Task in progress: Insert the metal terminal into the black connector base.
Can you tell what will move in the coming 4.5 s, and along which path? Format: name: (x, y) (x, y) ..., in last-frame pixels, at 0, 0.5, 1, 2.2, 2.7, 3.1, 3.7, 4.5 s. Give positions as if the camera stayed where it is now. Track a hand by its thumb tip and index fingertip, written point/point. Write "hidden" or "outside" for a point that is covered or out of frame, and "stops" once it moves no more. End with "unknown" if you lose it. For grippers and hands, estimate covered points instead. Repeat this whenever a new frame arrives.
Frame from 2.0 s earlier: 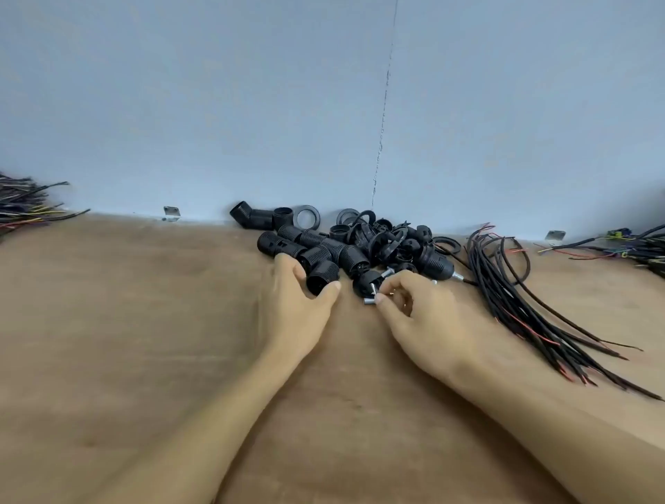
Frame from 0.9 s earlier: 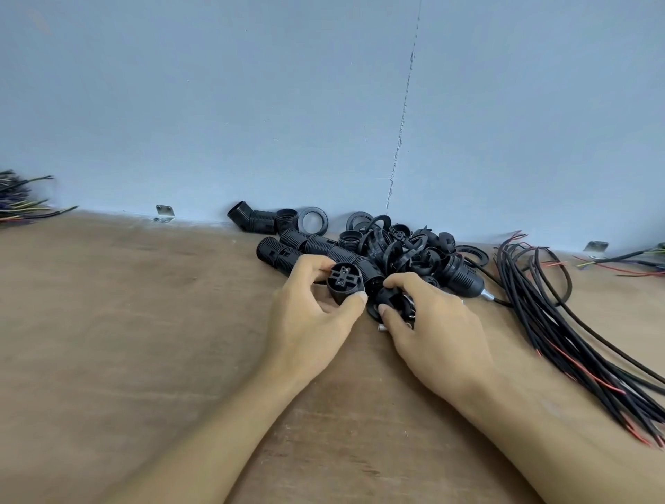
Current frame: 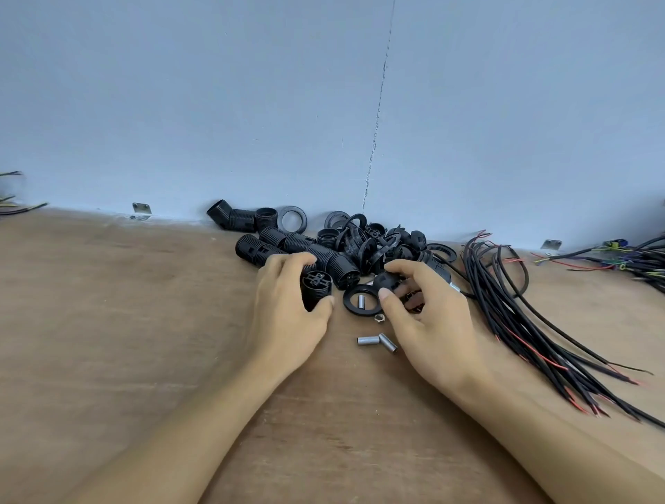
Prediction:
black domed connector cap: (386, 283) (388, 288) (342, 296) (346, 314) (352, 311) hidden hidden hidden
threaded metal tube: (388, 342) (388, 342) hidden hidden (393, 299) (386, 292) (380, 294) (380, 297)
small metal hex nut: (380, 317) (380, 317) (380, 317) hidden (369, 296) (356, 287) (368, 294) (371, 298)
left hand: (327, 295)/(316, 261) (389, 321)/(383, 282) (353, 311)/(344, 301) (352, 312)/(365, 308) (370, 306)/(379, 288) (355, 294)/(363, 278) (364, 299)/(372, 286) (374, 308)/(384, 284)
right hand: (383, 290)/(383, 269) (398, 266)/(391, 288) (379, 331)/(391, 334) (377, 306)/(377, 308) (377, 291)/(365, 300) (377, 297)/(372, 274) (381, 298)/(374, 288) (384, 289)/(377, 302)

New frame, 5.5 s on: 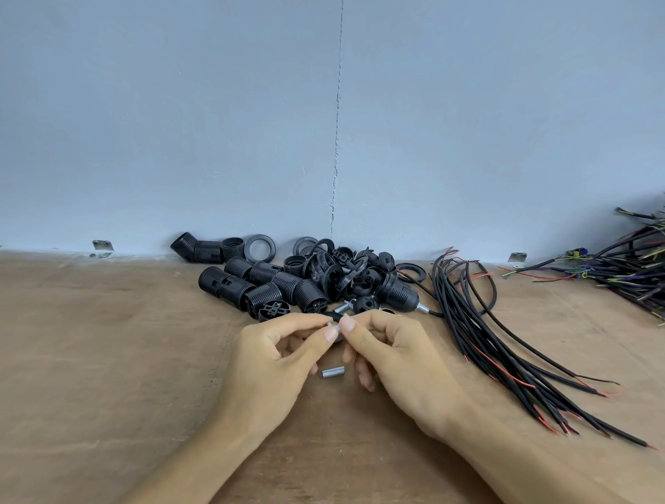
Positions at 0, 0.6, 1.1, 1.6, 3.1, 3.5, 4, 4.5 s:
threaded metal tube: (338, 327) (338, 329) (342, 326) (335, 323) (351, 332) (345, 332) stops
left hand: (332, 329)/(336, 316) (336, 339)/(337, 317) (340, 329)/(335, 316) (328, 334)/(336, 307) (340, 343)/(344, 323) (333, 339)/(338, 318) stops
right hand: (343, 319)/(343, 349) (346, 319)/(346, 334) (347, 330)/(339, 322) (346, 328)/(338, 325) (365, 298)/(355, 346) (360, 304)/(356, 352) (347, 321)/(350, 335) (342, 327)/(345, 337)

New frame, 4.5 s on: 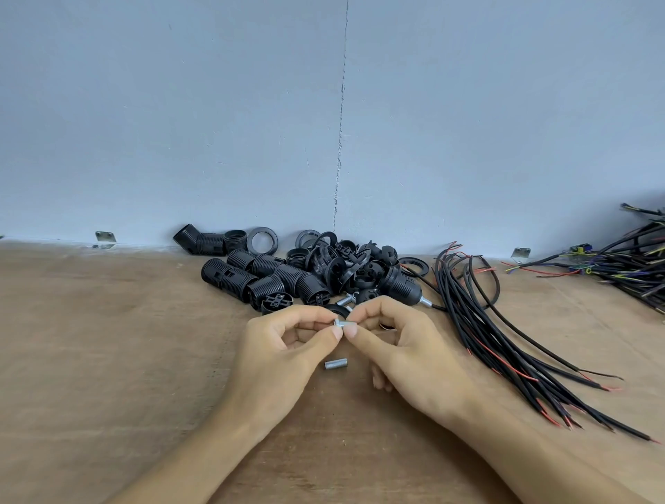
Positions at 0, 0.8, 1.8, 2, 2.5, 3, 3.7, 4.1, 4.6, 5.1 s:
black domed connector cap: hidden hidden hidden hidden hidden hidden (312, 333) (312, 333) (330, 320) (326, 319)
small metal hex nut: (337, 324) (338, 325) (341, 323) (342, 324) (347, 329) (350, 329) (348, 317) (349, 315) (348, 313) (343, 316)
left hand: (337, 330)/(341, 315) (339, 331)/(342, 319) (342, 333)/(348, 317) (342, 334)/(348, 318) (345, 338)/(353, 320) (344, 338)/(353, 321) (295, 320)/(292, 294) (336, 341)/(323, 313) (323, 321)/(330, 298) (321, 317)/(330, 297)
right hand: (345, 318)/(348, 328) (346, 316)/(349, 335) (370, 290)/(355, 342) (350, 313)/(354, 337) (354, 306)/(360, 351) (355, 303)/(361, 352) (354, 315)/(353, 322) (358, 318)/(352, 312) (358, 317)/(356, 313) (350, 326)/(351, 318)

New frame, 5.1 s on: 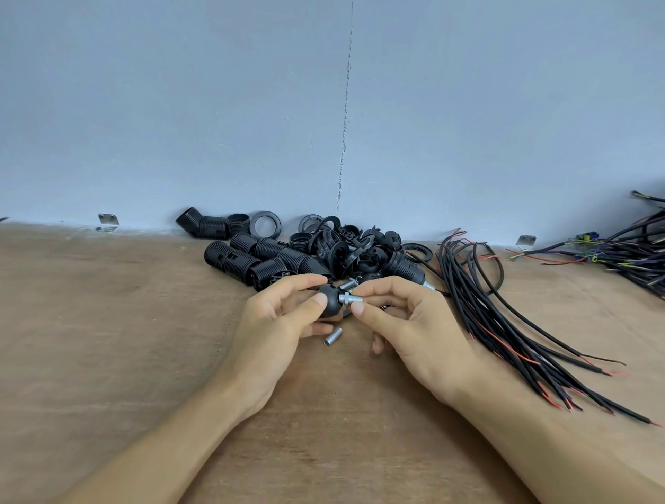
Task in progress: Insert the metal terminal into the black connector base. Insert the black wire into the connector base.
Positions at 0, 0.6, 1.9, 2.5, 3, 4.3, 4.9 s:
black domed connector cap: (328, 300) (337, 304) (330, 304) (334, 304) (342, 310) (328, 313) (337, 321)
threaded metal tube: (352, 299) (353, 304) (339, 304) (353, 303) (361, 309) hidden hidden
small metal hex nut: (346, 298) (350, 304) (335, 304) (346, 304) (356, 309) hidden hidden
left hand: (324, 298)/(333, 278) (334, 309)/(339, 285) (312, 303)/(333, 286) (329, 302)/(334, 290) (337, 310)/(341, 293) (340, 328)/(352, 287) (347, 337)/(359, 305)
right hand: (353, 308)/(354, 299) (359, 289)/(360, 318) (341, 320)/(342, 292) (353, 305)/(363, 302) (364, 286)/(385, 328) (455, 312)/(444, 284) (450, 295)/(446, 263)

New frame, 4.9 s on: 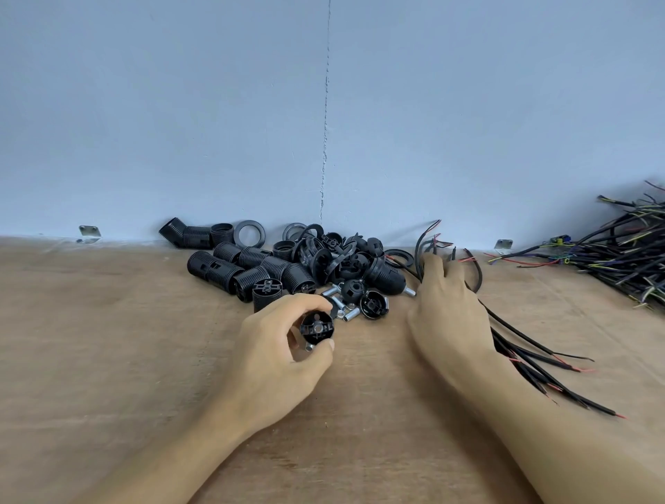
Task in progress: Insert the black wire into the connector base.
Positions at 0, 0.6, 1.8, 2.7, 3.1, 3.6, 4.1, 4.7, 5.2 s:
black domed connector cap: (317, 327) (316, 318) (316, 315) stops
threaded metal tube: hidden (309, 340) (308, 338) (310, 334) (304, 331) (301, 327) stops
black cable with red and black wires: (447, 255) (415, 259) (445, 269) (462, 263) (462, 260) (391, 264) (377, 275) (382, 296) (364, 296)
left hand: (327, 342)/(338, 311) (331, 332)/(332, 302) (329, 330)/(331, 298) (337, 332)/(323, 299) (338, 328)/(325, 302) (338, 330)/(327, 296) stops
right hand: (428, 299)/(424, 268) (393, 269)/(390, 271) (369, 284)/(364, 271) (353, 290)/(347, 279) (352, 288)/(341, 285) (352, 279)/(347, 298) (331, 298)/(324, 311) (338, 290)/(347, 321) (374, 265)/(363, 295)

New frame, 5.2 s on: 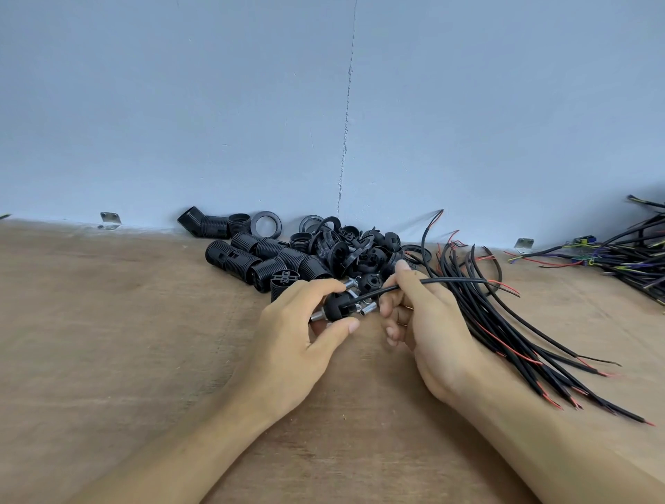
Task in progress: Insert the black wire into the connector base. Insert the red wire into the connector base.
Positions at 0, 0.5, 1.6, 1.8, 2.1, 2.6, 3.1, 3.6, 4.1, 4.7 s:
black threaded socket body: (284, 282) (284, 282) (284, 282) (284, 282) (284, 282) (284, 288) (375, 365) (324, 325) (296, 314) (296, 314)
black domed connector cap: (339, 306) (334, 298) (363, 326) (363, 323) (412, 336) (415, 346) hidden hidden hidden hidden
threaded metal tube: (318, 315) (314, 310) hidden hidden (406, 355) (422, 368) hidden hidden hidden hidden
small metal hex nut: hidden hidden hidden hidden (407, 349) (421, 360) hidden hidden hidden hidden
black cable with red and black wires: (384, 290) (390, 285) (385, 302) (375, 301) (413, 317) (407, 329) (454, 376) (390, 301) (388, 300) (347, 296)
left hand: (353, 321)/(350, 288) (345, 306)/(342, 277) (394, 342)/(361, 311) (395, 336)/(351, 311) (360, 295)/(324, 278) (300, 293)/(279, 270) (386, 377)/(394, 340) (338, 338)/(350, 301) (334, 304)/(329, 296) (324, 289)/(339, 289)
right hand: (395, 259)/(383, 288) (373, 272)/(361, 301) (392, 267)/(375, 262) (378, 271)/(359, 263) (401, 261)/(380, 258) (379, 289)/(371, 265) (384, 292)/(377, 293) (389, 301)/(381, 296) (366, 294)/(367, 300) (348, 304)/(354, 308)

